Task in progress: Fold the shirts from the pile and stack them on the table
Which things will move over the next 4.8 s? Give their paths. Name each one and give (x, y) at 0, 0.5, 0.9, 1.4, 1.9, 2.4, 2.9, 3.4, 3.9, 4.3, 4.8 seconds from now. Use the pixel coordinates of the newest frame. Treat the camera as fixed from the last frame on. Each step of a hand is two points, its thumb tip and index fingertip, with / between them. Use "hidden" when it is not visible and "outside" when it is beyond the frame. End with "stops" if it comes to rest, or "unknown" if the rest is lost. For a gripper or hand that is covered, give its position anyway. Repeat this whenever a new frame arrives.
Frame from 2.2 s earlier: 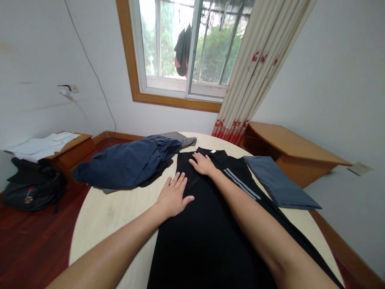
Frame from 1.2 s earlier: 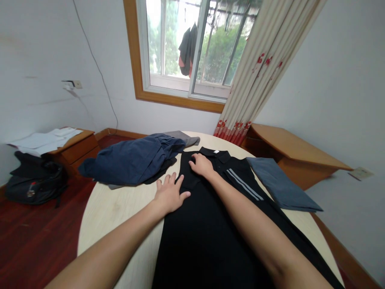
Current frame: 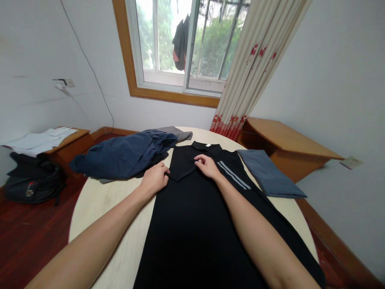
left hand: (165, 175)/(169, 175) (182, 181)/(183, 178) (184, 165)/(180, 170) (179, 149)/(175, 147) (180, 147)/(178, 149) (188, 159)/(184, 151) (189, 163)/(183, 153) (186, 161)/(180, 152) stops
right hand: (195, 162)/(194, 160) (195, 162)/(193, 159) (195, 163)/(193, 160) (195, 163)/(192, 161) (195, 163)/(192, 161) (195, 163)/(192, 161) (195, 163)/(192, 161) (194, 164)/(192, 161) (232, 158)/(234, 157) (239, 161)/(240, 160) (243, 158)/(243, 158)

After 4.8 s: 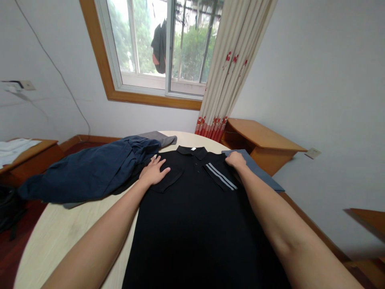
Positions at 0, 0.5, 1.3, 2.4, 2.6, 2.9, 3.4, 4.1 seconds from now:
black polo shirt with striped sleeve: (189, 215) (190, 213) (190, 217) (189, 216) (187, 214) (183, 211) (181, 213) (190, 224)
left hand: (169, 168)/(165, 160) (169, 168)/(165, 160) (169, 168)/(165, 160) (164, 156)/(162, 153) (160, 152)/(159, 150) (162, 150)/(159, 146) (172, 166)/(164, 157) (174, 191)/(172, 177)
right hand: (227, 160)/(227, 159) (223, 155)/(225, 157) (212, 167)/(215, 162) (211, 168)/(215, 162) (208, 166)/(213, 161) (204, 162)/(209, 157) (205, 162)/(208, 158) (213, 180)/(213, 171)

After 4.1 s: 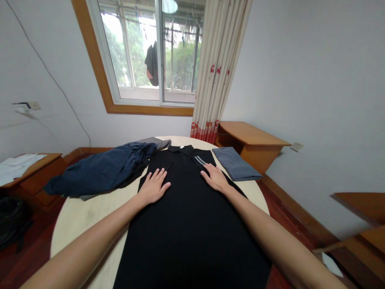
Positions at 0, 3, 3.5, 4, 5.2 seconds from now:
black polo shirt with striped sleeve: (184, 209) (197, 208) (196, 202) (199, 204) (200, 204)
left hand: (169, 182)/(167, 172) (173, 165)/(173, 163) (169, 160)/(168, 156) (169, 154)/(169, 149) (177, 160)/(174, 155)
right hand: (201, 172)/(202, 166) (195, 179)/(194, 179) (175, 186)/(173, 181) (176, 189)/(172, 182) (179, 187)/(177, 185)

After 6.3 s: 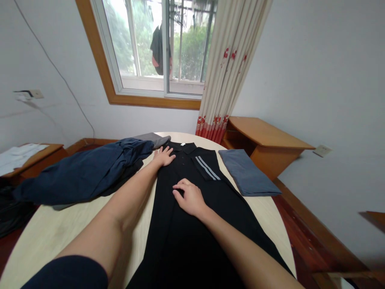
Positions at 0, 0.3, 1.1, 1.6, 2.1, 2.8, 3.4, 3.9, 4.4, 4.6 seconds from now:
black polo shirt with striped sleeve: (196, 214) (195, 211) (191, 214) (197, 229) (199, 251) (197, 255) (199, 258) (196, 255) (198, 231) (196, 230)
left hand: (176, 155)/(172, 148) (175, 153)/(172, 146) (175, 190)/(174, 177) (158, 275)/(167, 251) outside outside outside outside outside/(174, 266) outside/(176, 273)
right hand: (174, 191)/(171, 189) (174, 186)/(171, 183) (176, 181)/(175, 184) (175, 205)/(174, 196) (169, 264)/(156, 254) (162, 278)/(161, 262) outside/(153, 281) outside (154, 212)/(157, 194) (154, 212)/(159, 193)

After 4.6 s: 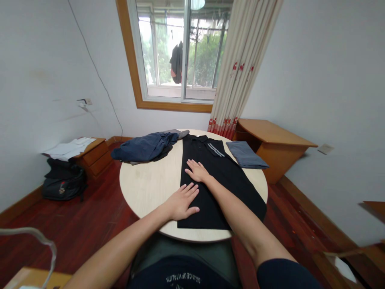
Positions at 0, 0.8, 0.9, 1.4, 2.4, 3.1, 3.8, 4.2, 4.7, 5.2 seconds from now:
left hand: (199, 210)/(200, 191) (201, 216)/(203, 195) (201, 216)/(203, 195) (201, 217)/(203, 195) (201, 217)/(203, 195) (199, 212)/(201, 196) (181, 191)/(185, 191) (182, 191)/(184, 191) (192, 202)/(192, 197) (192, 202)/(193, 196)
right hand: (185, 169)/(186, 162) (185, 160)/(189, 154) (185, 162)/(188, 156) (185, 176)/(185, 168) (214, 176)/(216, 169) (223, 173)/(226, 167) (223, 173)/(227, 167) (225, 174)/(228, 169) (246, 186)/(250, 185) (245, 197)/(244, 191)

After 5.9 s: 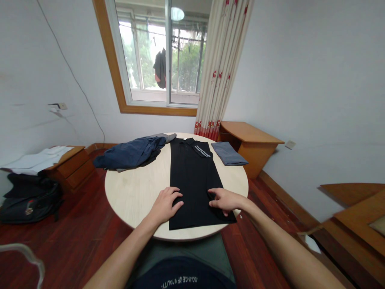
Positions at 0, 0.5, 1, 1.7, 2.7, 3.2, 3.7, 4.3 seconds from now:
left hand: (182, 202)/(183, 197) (202, 193)/(208, 190) (210, 193)/(210, 194) (212, 198)/(212, 197) (212, 210)/(208, 205) (209, 208)/(206, 207) (210, 208)/(209, 205) (185, 172)/(188, 174)
right hand: (209, 205)/(207, 192) (212, 154)/(213, 158) (206, 152)/(211, 150) (197, 147)/(197, 146) (190, 148)/(192, 144) (189, 144)/(192, 141) (194, 144)/(195, 143) (198, 168)/(198, 160)

